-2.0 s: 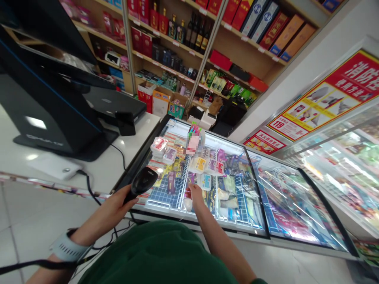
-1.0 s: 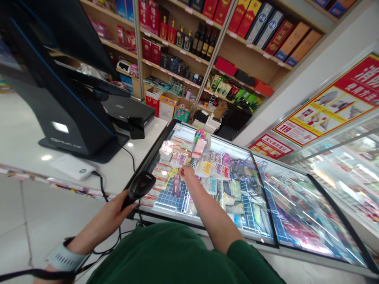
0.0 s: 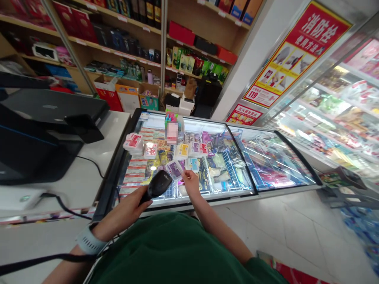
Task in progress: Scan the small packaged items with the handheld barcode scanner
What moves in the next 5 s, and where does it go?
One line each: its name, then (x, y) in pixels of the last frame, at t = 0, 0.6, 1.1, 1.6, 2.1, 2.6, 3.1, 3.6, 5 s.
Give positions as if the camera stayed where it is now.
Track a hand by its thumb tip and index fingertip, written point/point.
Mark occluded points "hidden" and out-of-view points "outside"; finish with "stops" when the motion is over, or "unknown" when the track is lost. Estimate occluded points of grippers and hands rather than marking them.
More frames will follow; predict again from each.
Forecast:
black handheld barcode scanner: (158, 185) (161, 184) (154, 183) (135, 182) (110, 192) (117, 188) (153, 183) (162, 185) (132, 189)
small clear pack with purple label: (174, 169) (179, 169) (194, 165) (193, 164) (193, 164) (193, 164) (193, 164) (193, 164) hidden
small clear pack with red label: (151, 150) (151, 150) (151, 150) (151, 150) (151, 150) (154, 153) (173, 166) (177, 169) (194, 164)
left hand: (152, 199)/(153, 188) (154, 199)/(155, 188) (150, 198)/(150, 190) (133, 197)/(134, 187) (107, 209)/(109, 201) (114, 204)/(115, 196) (146, 198)/(147, 188) (154, 200)/(155, 187) (128, 205)/(129, 195)
right hand: (183, 174)/(183, 173) (187, 175)/(188, 175) (200, 167)/(201, 170) (188, 176)/(188, 181) (156, 155)/(157, 158) (160, 159)/(162, 160) (181, 170)/(181, 170) (185, 174)/(185, 174) (168, 167)/(170, 171)

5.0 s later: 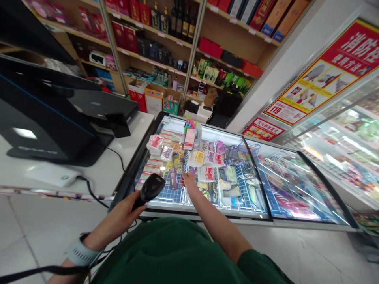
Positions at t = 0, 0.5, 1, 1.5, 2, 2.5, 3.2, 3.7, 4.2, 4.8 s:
black handheld barcode scanner: (151, 189) (135, 191) (141, 185) (170, 185) (172, 183) (161, 182) (138, 180) (115, 173) (124, 180) (176, 183)
small clear pack with purple label: (167, 153) (167, 153) (174, 159) (185, 170) (191, 176) (193, 173) (193, 173) (193, 173) (193, 173) hidden
small clear pack with yellow label: hidden hidden hidden (167, 153) (167, 153) (167, 153) (167, 153) (167, 153) (174, 158) (190, 175)
left hand: (146, 203)/(147, 193) (129, 207)/(131, 197) (137, 201)/(138, 191) (163, 200)/(164, 190) (166, 197)/(167, 187) (156, 197)/(157, 187) (130, 193)/(133, 182) (114, 189)/(114, 178) (123, 195)/(124, 186) (167, 195)/(170, 183)
right hand: (182, 172)/(183, 176) (165, 155)/(168, 158) (176, 162)/(178, 164) (192, 178)/(193, 176) (194, 183)/(196, 184) (195, 182)/(196, 182) unknown

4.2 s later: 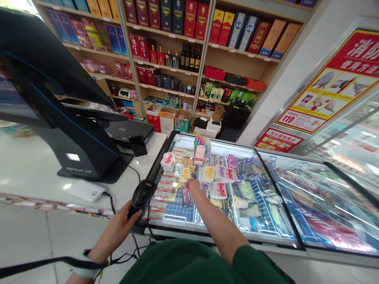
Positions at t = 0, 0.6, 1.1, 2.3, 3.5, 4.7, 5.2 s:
black handheld barcode scanner: (142, 195) (187, 199) (192, 202) (144, 199) (148, 197) (146, 197) (169, 195)
small clear pack with yellow label: (185, 174) (200, 191) (203, 193) (204, 187) stops
small clear pack with blue label: hidden (179, 170) (179, 170) (179, 170) (179, 170) (181, 168) (192, 183)
left hand: (141, 210)/(142, 201) (180, 211)/(182, 199) (185, 214)/(187, 203) (140, 215)/(140, 207) (145, 212)/(145, 203) (143, 212)/(143, 204) (164, 208)/(164, 198)
right hand: (186, 178)/(189, 180) (207, 198)/(208, 199) (209, 200)/(210, 201) (179, 178)/(182, 180) (180, 176)/(189, 175) (177, 175)/(187, 170) (192, 192)/(198, 183)

